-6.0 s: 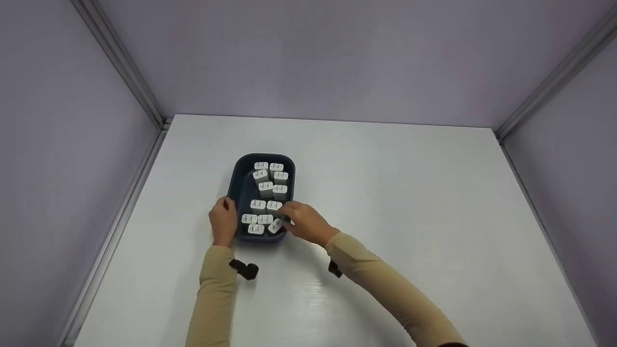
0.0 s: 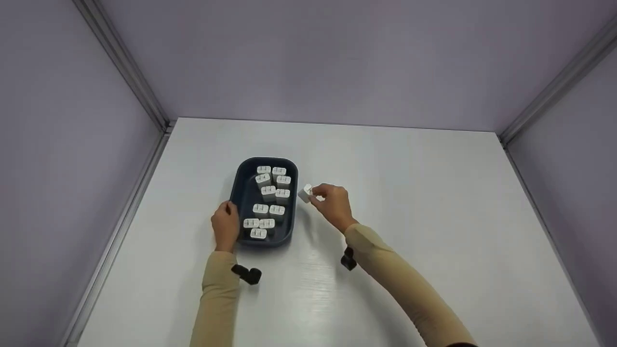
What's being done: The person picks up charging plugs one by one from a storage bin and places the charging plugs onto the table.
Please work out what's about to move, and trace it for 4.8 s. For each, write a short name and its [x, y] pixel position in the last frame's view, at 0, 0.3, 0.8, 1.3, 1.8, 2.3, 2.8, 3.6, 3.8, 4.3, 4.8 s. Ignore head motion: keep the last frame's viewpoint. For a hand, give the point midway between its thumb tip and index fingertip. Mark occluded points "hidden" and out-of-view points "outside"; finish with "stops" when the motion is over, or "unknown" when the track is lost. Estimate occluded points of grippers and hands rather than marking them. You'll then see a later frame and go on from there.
white charging plug: [306, 194] [312, 193] [315, 190] [317, 186] [318, 188] [322, 188] [324, 188] [318, 197] stops
right hand: [312, 192] [318, 190] [321, 188] [322, 185] [325, 185] [328, 185] [331, 185] [329, 196] [330, 195] stops

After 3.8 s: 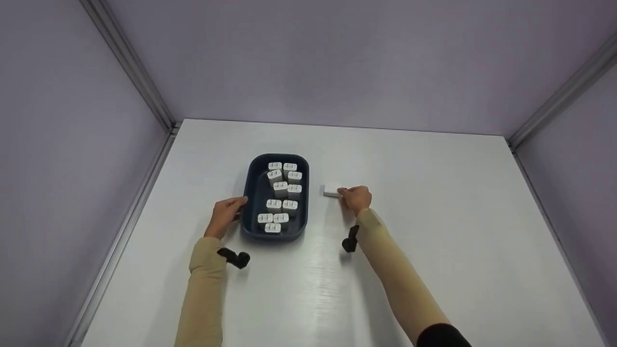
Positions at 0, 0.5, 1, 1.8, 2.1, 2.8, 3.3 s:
right hand: [342, 191] [341, 191] [339, 188] [342, 189] [330, 192] [310, 198] [302, 202]

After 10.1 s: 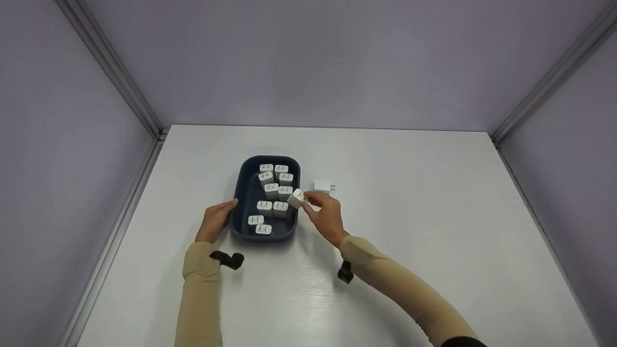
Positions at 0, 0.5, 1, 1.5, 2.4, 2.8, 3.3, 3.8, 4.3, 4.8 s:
white charging plug: [296, 199] [304, 196] [310, 196] [313, 200] [315, 201] [315, 202] [317, 202] [318, 202] [321, 200] [322, 196]
right hand: [303, 197] [311, 194] [316, 195] [320, 198] [322, 199] [323, 199] [325, 200] [327, 200] stops

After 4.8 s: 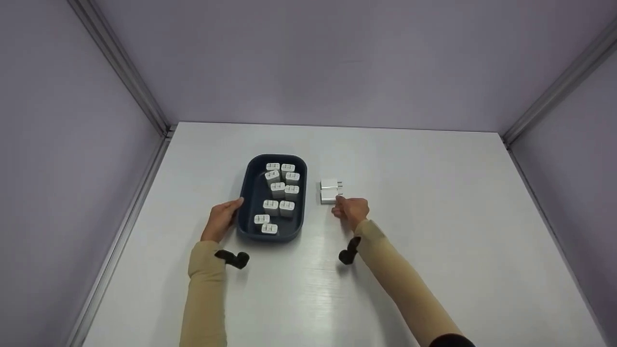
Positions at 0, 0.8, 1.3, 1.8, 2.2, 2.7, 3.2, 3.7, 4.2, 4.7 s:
right hand: [338, 199] [338, 199] [333, 207] [322, 213] [314, 211] [297, 211] [281, 218] [270, 226] stops

